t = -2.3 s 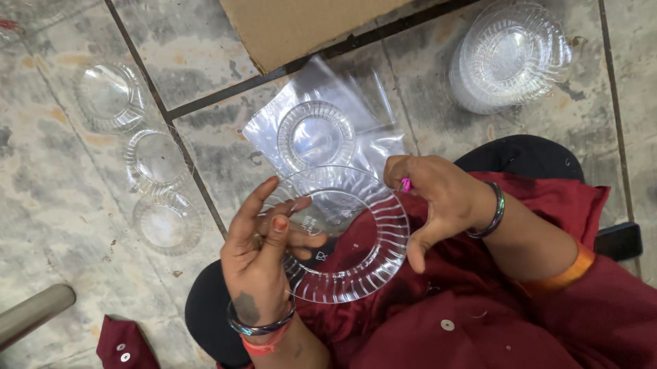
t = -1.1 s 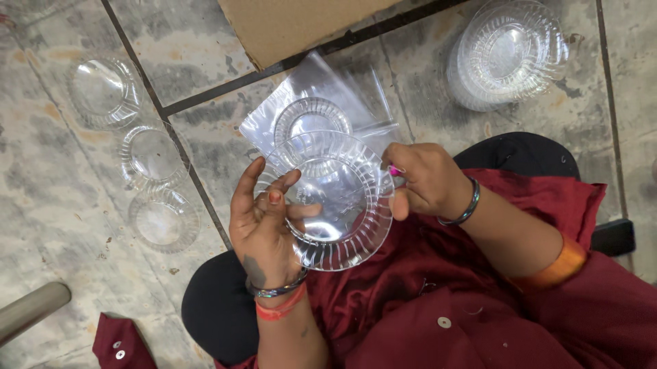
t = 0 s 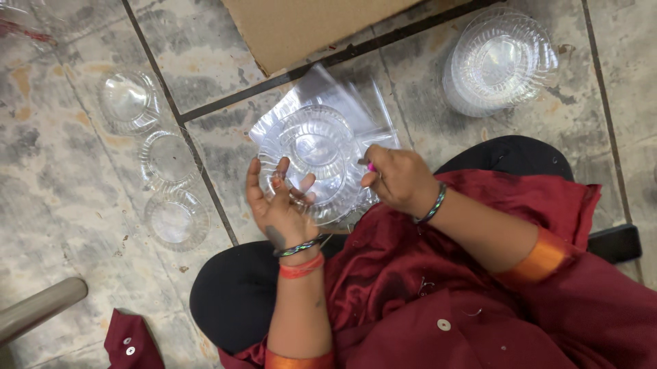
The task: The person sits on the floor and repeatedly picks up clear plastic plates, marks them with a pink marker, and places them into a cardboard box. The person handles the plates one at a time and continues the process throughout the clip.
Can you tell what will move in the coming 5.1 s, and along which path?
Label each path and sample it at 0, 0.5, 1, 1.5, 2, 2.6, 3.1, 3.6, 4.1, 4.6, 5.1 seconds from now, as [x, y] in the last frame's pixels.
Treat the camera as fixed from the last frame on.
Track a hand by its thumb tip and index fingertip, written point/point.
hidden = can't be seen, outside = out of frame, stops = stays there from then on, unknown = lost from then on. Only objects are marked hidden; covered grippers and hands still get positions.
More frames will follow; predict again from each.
clear plastic plate: [312, 166] [312, 161] [354, 180] [340, 164] [336, 208] [337, 207] [334, 204] [329, 195] [328, 185] [327, 177] [302, 158]
pink marker-like tool: [372, 167] [398, 141] [414, 139] [404, 141] [390, 165] [392, 170] [394, 171] [393, 170] [392, 164] [390, 162] [376, 181]
left hand: [276, 175]/[257, 161] [278, 172]/[251, 157] [313, 177]/[301, 151] [311, 174]/[273, 151] [301, 197]/[284, 161] [303, 196]/[287, 161] [301, 194]/[285, 160] [295, 191]/[274, 159] [297, 188]/[271, 158] [295, 183]/[266, 160] [279, 182]/[241, 172]
right hand: [363, 175]/[369, 163] [387, 166]/[391, 141] [390, 154]/[377, 121] [393, 154]/[384, 113] [413, 238]/[373, 163] [410, 241]/[383, 167] [403, 232]/[387, 169] [389, 208]/[384, 165] [392, 218]/[381, 158] [383, 205]/[384, 153] [360, 189]/[371, 178]

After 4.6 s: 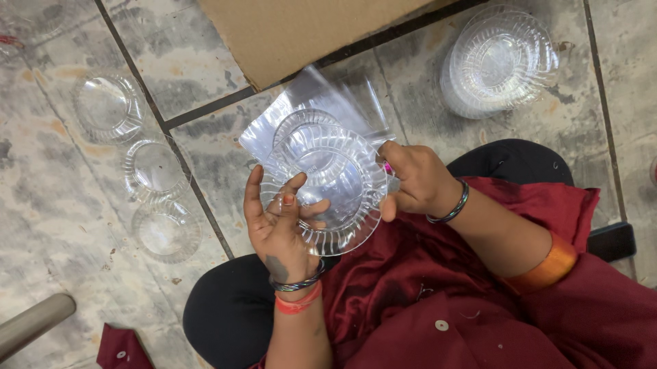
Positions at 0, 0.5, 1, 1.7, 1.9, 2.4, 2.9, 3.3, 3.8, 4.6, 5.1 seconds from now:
clear plastic plate: [323, 190] [297, 170] [385, 95] [505, 58] stops
clear plastic plate: [310, 145] [310, 145] [310, 145] [310, 145] [311, 143] [359, 188] [348, 158] [369, 188] [354, 173] [363, 245] [358, 253]
pink marker-like tool: [388, 168] [373, 186] [429, 102] [406, 113] [377, 98] [379, 135] [420, 134] [405, 149] [410, 147] [401, 185] [397, 200]
left hand: [289, 193]/[258, 168] [273, 192]/[233, 181] [286, 150]/[260, 137] [274, 151]/[261, 154] [253, 147]/[247, 142] [283, 165]/[270, 154] [313, 186]/[283, 164] [321, 184]/[312, 157] [305, 186]/[271, 165] [318, 214]/[312, 186] [319, 216]/[317, 190]
right hand: [382, 214]/[381, 158] [357, 195]/[368, 183] [409, 84]/[410, 72] [415, 72]/[408, 74] [374, 98]/[370, 97] [358, 141]/[351, 120] [397, 135]/[406, 123] [386, 157]/[378, 144] [425, 135]/[390, 117] [437, 253]/[399, 199] [436, 273]/[392, 209]

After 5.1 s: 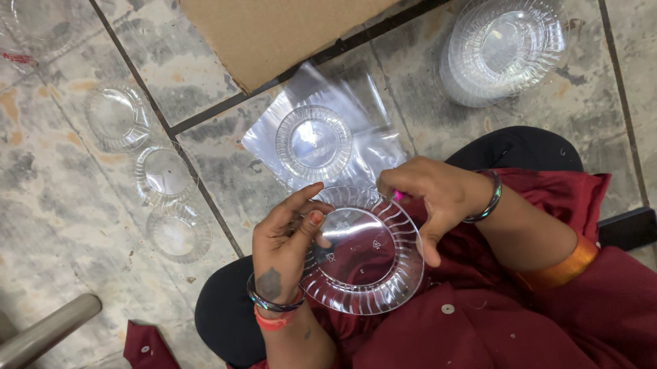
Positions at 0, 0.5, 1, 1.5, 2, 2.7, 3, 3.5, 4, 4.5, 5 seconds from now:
clear plastic plate: [357, 249] [358, 248] [355, 245] [347, 235] [357, 246] [359, 245] [358, 242] [349, 231] [349, 231] [345, 221] [315, 191]
pink marker-like tool: [398, 195] [399, 193] [401, 195] [394, 183] [401, 200] [403, 196] [408, 197] [414, 203] [401, 191] [409, 194] [388, 201]
left hand: [321, 214]/[318, 188] [323, 213]/[320, 188] [317, 212]/[315, 188] [301, 208]/[292, 182] [316, 213]/[312, 190] [316, 211]/[312, 186] [314, 210]/[309, 185] [301, 204]/[294, 179] [302, 205]/[293, 180] [295, 201]/[283, 177] [269, 193]/[247, 177]
right hand: [439, 266]/[395, 204] [442, 266]/[396, 197] [434, 263]/[404, 199] [416, 231]/[394, 192] [441, 278]/[387, 205] [448, 274]/[391, 200] [441, 277]/[402, 191] [424, 251]/[407, 190] [430, 274]/[382, 188] [420, 259]/[405, 181] [382, 230]/[387, 194]

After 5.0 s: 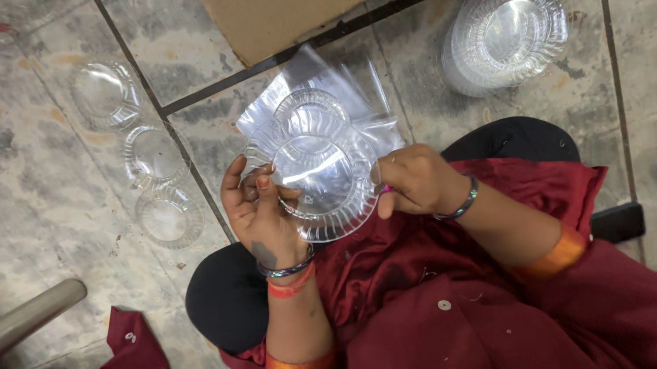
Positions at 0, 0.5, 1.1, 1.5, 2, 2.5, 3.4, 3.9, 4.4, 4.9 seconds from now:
clear plastic plate: [312, 176] [327, 178] [334, 181] [316, 170] [308, 157] [360, 171] [350, 208] [354, 217] [331, 196] [327, 187]
pink marker-like tool: [385, 189] [396, 151] [402, 159] [390, 164] [405, 142] [424, 127] [403, 157] [409, 170] [403, 167] [394, 157]
left hand: [264, 177]/[242, 160] [279, 175]/[255, 151] [284, 177]/[264, 154] [273, 178]/[250, 160] [267, 174]/[239, 159] [319, 170]/[293, 141] [309, 191]/[295, 157] [312, 196]/[298, 164] [287, 185]/[266, 153] [284, 178]/[259, 151]
right hand: [379, 217]/[384, 182] [397, 227]/[383, 147] [399, 235]/[394, 147] [376, 204]/[386, 152] [388, 152]/[392, 141] [396, 133]/[389, 111] [434, 233]/[387, 165] [438, 248]/[399, 174] [400, 208]/[401, 159] [392, 217]/[389, 149]

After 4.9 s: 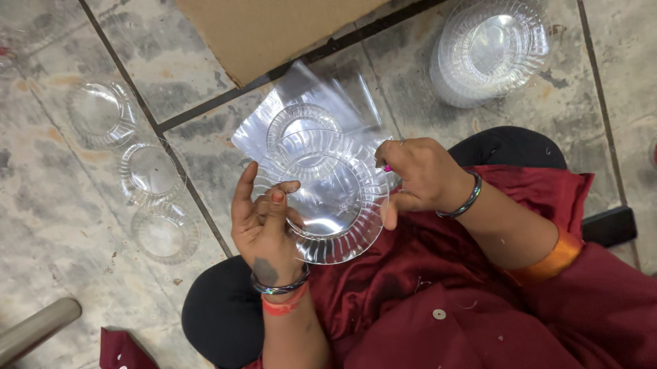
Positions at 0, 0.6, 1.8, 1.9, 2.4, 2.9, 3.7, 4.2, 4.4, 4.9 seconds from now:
clear plastic plate: [321, 199] [319, 198] [329, 169] [335, 193] [329, 199] [341, 210] [311, 178] [303, 166] [293, 156] [314, 152]
pink marker-like tool: [387, 168] [372, 158] [417, 133] [417, 135] [414, 156] [415, 168] [403, 167] [385, 166] [361, 197] [382, 139]
left hand: [279, 192]/[254, 165] [273, 182]/[246, 158] [297, 186]/[252, 161] [295, 188]/[262, 162] [300, 190]/[278, 162] [307, 196]/[297, 169] [278, 184]/[254, 164] [286, 189]/[255, 180] [306, 191]/[258, 186] [315, 182]/[271, 167]
right hand: [387, 228]/[382, 160] [372, 216]/[367, 157] [407, 161]/[402, 112] [427, 193]/[401, 120] [431, 238]/[402, 158] [443, 250]/[400, 166] [395, 238]/[392, 153] [368, 184]/[380, 152] [351, 203]/[360, 182] [367, 199]/[376, 128]

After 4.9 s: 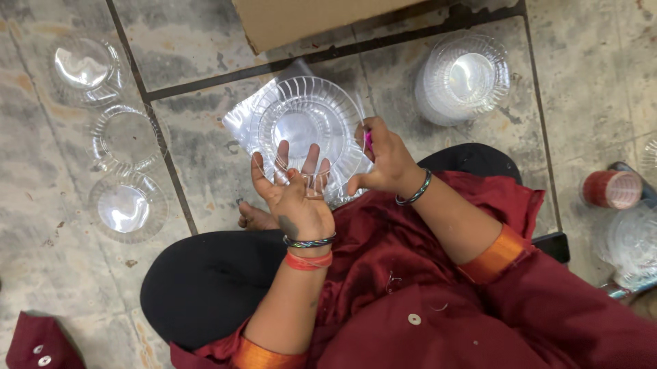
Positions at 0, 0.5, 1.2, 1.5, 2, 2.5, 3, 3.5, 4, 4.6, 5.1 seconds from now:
clear plastic plate: [311, 131] [305, 139] [399, 60] [462, 68] [468, 75] stops
clear plastic plate: [295, 131] [295, 131] [295, 131] [295, 131] [298, 132] [321, 101] [310, 131] [314, 161] [318, 187] [319, 182] [309, 164]
pink marker-like tool: [368, 140] [356, 145] [427, 116] [433, 115] [399, 115] [366, 96] [385, 164] [389, 138] [385, 164] [381, 166] [374, 158]
left hand: [300, 172]/[258, 152] [300, 177]/[263, 165] [301, 134]/[275, 126] [274, 132]/[246, 142] [244, 121]/[237, 114] [282, 126]/[260, 115] [265, 166]/[224, 149] [260, 169]/[232, 142] [263, 179]/[250, 149] [264, 177]/[250, 147] [258, 168]/[235, 140]
right hand: [349, 194]/[362, 132] [337, 184]/[355, 138] [420, 85]/[422, 76] [453, 67]/[449, 70] [379, 93]/[385, 77] [344, 94]/[346, 61] [362, 159]/[353, 148] [397, 145]/[371, 130] [397, 244]/[365, 163] [390, 233]/[376, 162] [373, 221]/[367, 149]

